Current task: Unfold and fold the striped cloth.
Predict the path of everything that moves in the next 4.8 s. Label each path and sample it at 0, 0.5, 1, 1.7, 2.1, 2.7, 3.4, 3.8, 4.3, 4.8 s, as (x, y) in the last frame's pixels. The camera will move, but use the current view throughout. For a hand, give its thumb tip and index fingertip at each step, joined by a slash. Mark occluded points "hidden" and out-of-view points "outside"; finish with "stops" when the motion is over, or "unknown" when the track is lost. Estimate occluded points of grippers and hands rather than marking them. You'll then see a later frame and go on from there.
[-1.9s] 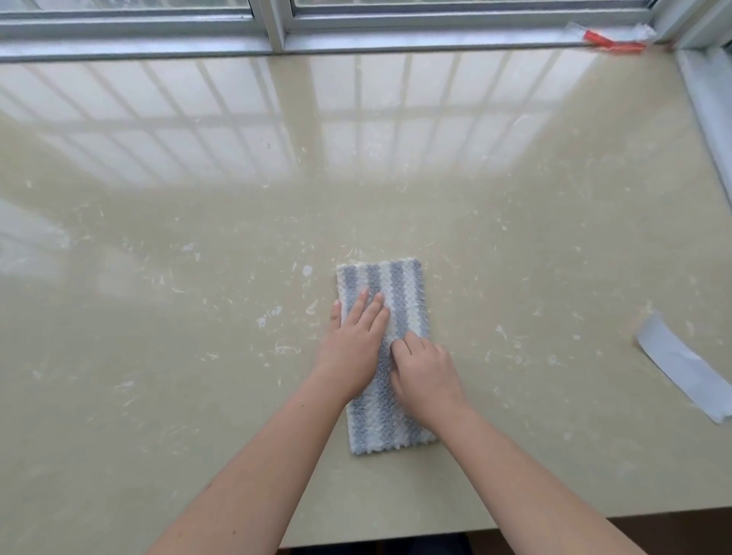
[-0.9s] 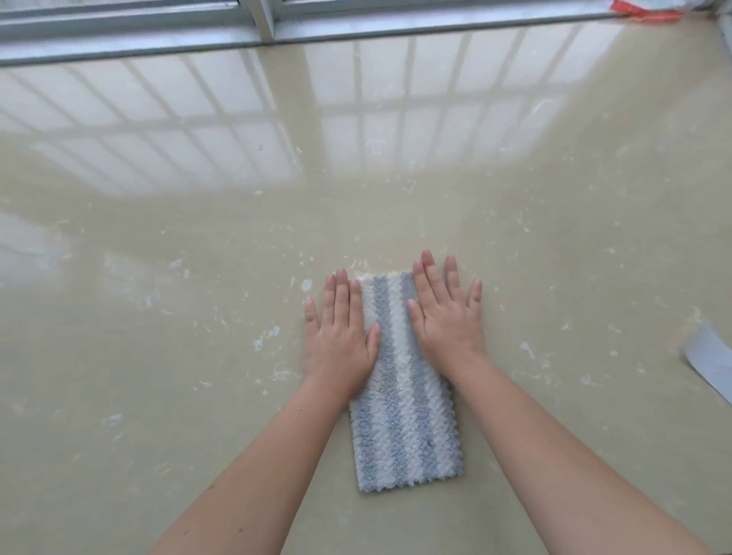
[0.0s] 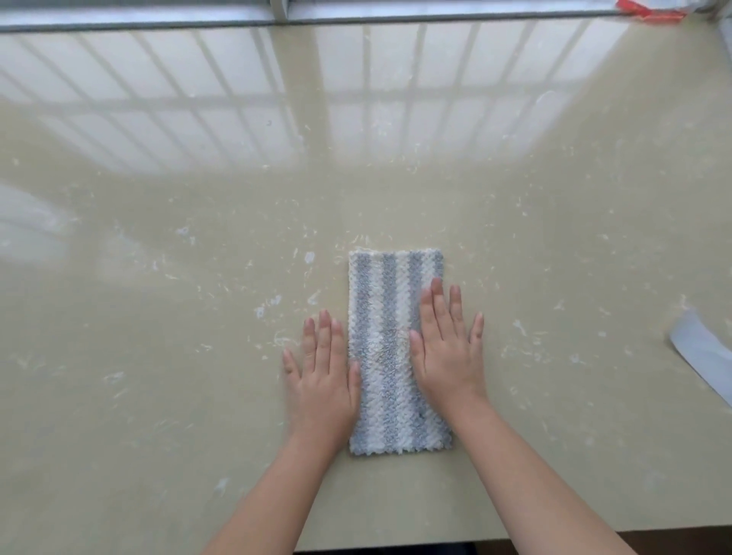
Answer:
gray and white striped cloth: (398, 349) (395, 348) (397, 353) (398, 361) (394, 365) (395, 365) (400, 319) stops
left hand: (349, 356)/(330, 314) (383, 390)/(384, 347) (344, 375)/(337, 365) (369, 427)/(363, 438) (345, 434)/(349, 380) (356, 420)/(368, 418) (365, 312)/(360, 331) (354, 306)/(353, 325) (353, 295)/(350, 318) (363, 298)/(349, 313)
right hand: (416, 327)/(433, 285) (397, 382)/(404, 330) (438, 370)/(450, 346) (420, 427)/(440, 426) (433, 427)/(419, 382) (442, 431)/(433, 420) (438, 304)/(445, 324) (418, 290)/(428, 305) (435, 286)/(439, 301) (429, 281)/(439, 288)

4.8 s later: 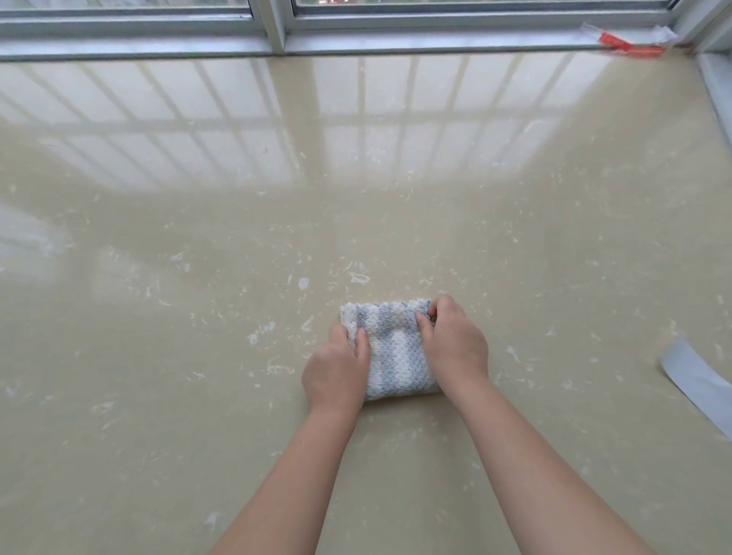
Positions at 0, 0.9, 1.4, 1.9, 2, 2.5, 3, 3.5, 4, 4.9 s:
left hand: (356, 325)/(343, 339) (368, 348)/(370, 312) (378, 356)/(364, 303) (370, 345)/(361, 301) (366, 343)/(357, 301) (374, 348)/(372, 297) (356, 349)/(344, 304) (358, 323)/(345, 275) (357, 325)/(349, 304) (360, 394)/(357, 385)
right hand: (423, 307)/(432, 314) (380, 339)/(375, 309) (420, 333)/(437, 292) (379, 341)/(381, 304) (394, 339)/(401, 300) (387, 333)/(391, 295) (401, 327)/(407, 308) (397, 314)/(401, 274) (402, 320)/(402, 298) (426, 378)/(414, 373)

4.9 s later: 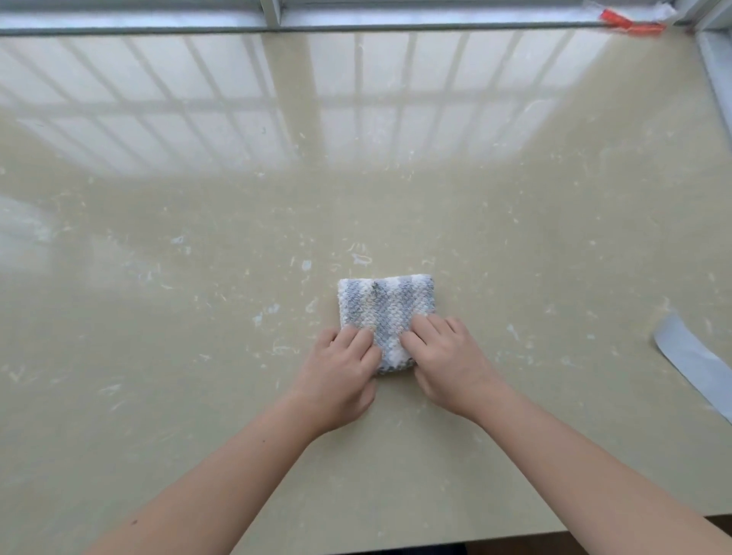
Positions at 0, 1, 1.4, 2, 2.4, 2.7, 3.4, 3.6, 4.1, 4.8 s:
gray and white striped cloth: (388, 322) (385, 325) (393, 324) (384, 326) (385, 325) (385, 322) (389, 327) (386, 327) (385, 337) (468, 147)
left hand: (365, 373)/(362, 364) (377, 309)/(367, 276) (361, 295)/(342, 254) (371, 324)/(342, 294) (366, 314)/(363, 283) (378, 325)/(373, 288) (309, 319)/(315, 305) (347, 322)/(332, 321) (368, 339)/(354, 340) (405, 110)/(431, 85)
right hand: (430, 356)/(417, 351) (390, 306)/(397, 270) (434, 278)/(448, 246) (403, 318)/(412, 278) (396, 303)/(394, 267) (387, 319)/(390, 282) (451, 305)/(455, 291) (417, 322)/(437, 324) (403, 324)/(419, 338) (537, 96)/(505, 111)

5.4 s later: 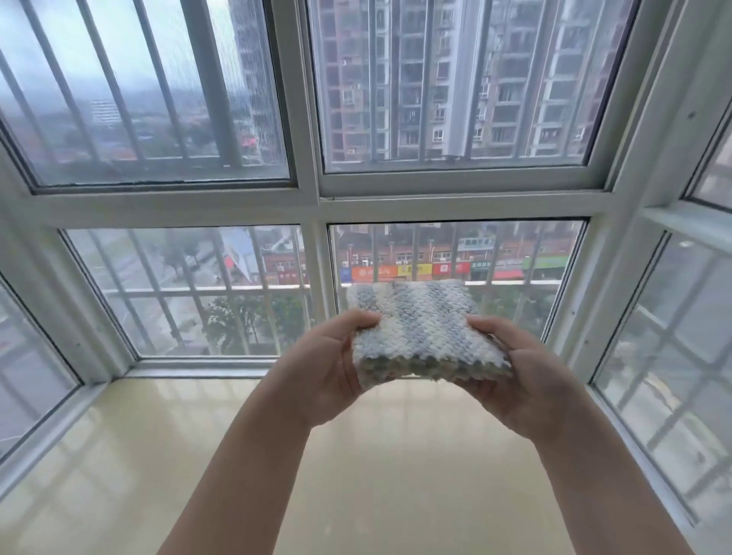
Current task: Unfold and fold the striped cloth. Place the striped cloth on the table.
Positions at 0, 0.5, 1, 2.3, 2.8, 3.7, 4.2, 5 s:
gray and white striped cloth: (423, 330) (504, 306) outside hidden hidden hidden hidden hidden
left hand: (388, 318)/(412, 317) (446, 288)/(470, 294) outside unknown
right hand: (459, 315)/(442, 314) (569, 290)/(537, 289) outside unknown

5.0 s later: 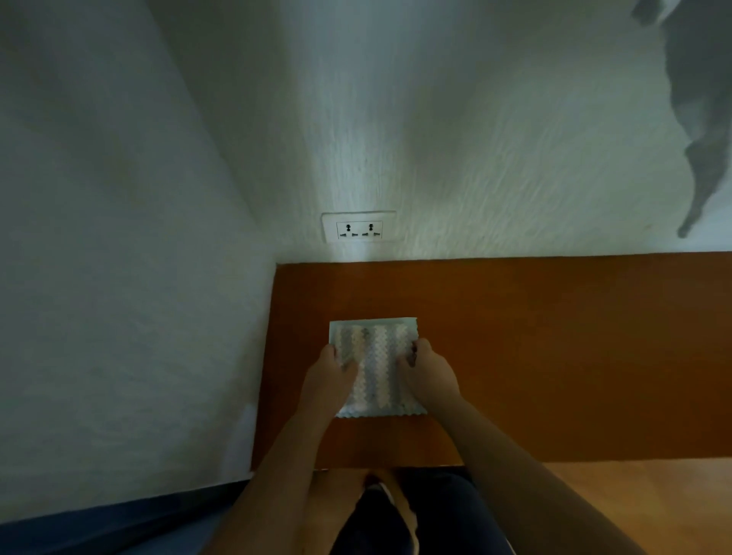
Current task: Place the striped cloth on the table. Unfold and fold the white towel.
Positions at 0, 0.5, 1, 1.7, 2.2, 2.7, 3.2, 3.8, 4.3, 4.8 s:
white towel: (700, 92) (700, 92) (700, 92) (700, 92) (700, 92) (700, 92) (700, 92) (700, 92) outside outside
left hand: (353, 355)/(338, 347) (357, 360)/(345, 339) (368, 357)/(346, 326) (375, 373)/(361, 333) (368, 358)/(337, 327) (333, 325)/(323, 308) (462, 214)/(502, 216) unknown
right hand: (400, 354)/(410, 345) (384, 347)/(383, 327) (369, 362)/(381, 335) (359, 371)/(370, 333) (378, 352)/(397, 319) (429, 307)/(431, 291) (576, 254)/(546, 265) unknown

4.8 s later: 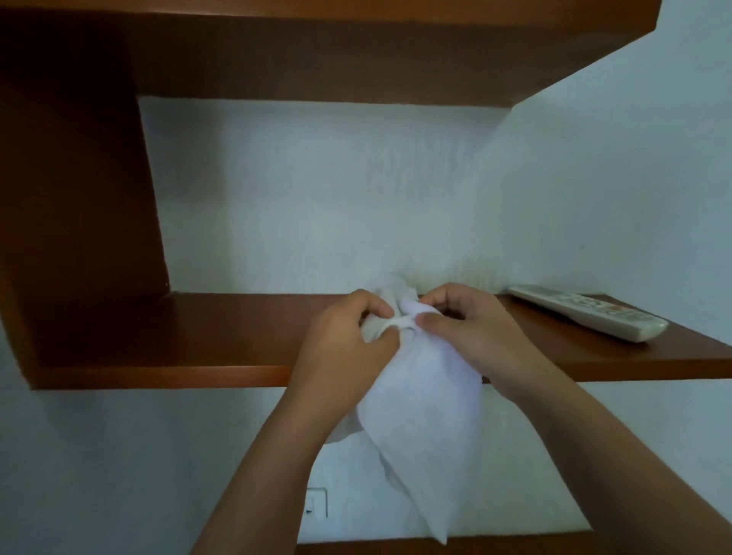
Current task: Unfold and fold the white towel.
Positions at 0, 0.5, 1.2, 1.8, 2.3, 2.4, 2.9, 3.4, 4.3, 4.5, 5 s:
white towel: (417, 395) (442, 484) outside outside outside outside (571, 474) (621, 496) (626, 507) (596, 488) (562, 495)
left hand: (399, 322)/(399, 314) (466, 344)/(470, 350) (640, 414)/(639, 438) (682, 393)/(683, 423) (727, 429)/(697, 415) (677, 369)/(679, 384) (472, 241)/(480, 272) (619, 352)/(600, 325) (468, 320)/(505, 347) (451, 300)/(480, 321) (435, 300)/(407, 333)
right hand: (407, 309)/(407, 312) (458, 358)/(444, 317) (647, 413)/(655, 432) (672, 383)/(653, 399) (669, 379)/(633, 407) (693, 384)/(614, 410) (636, 418)/(603, 423) (572, 371)/(575, 380) (649, 412)/(661, 417) (650, 380)/(692, 402) (647, 369)/(714, 385)

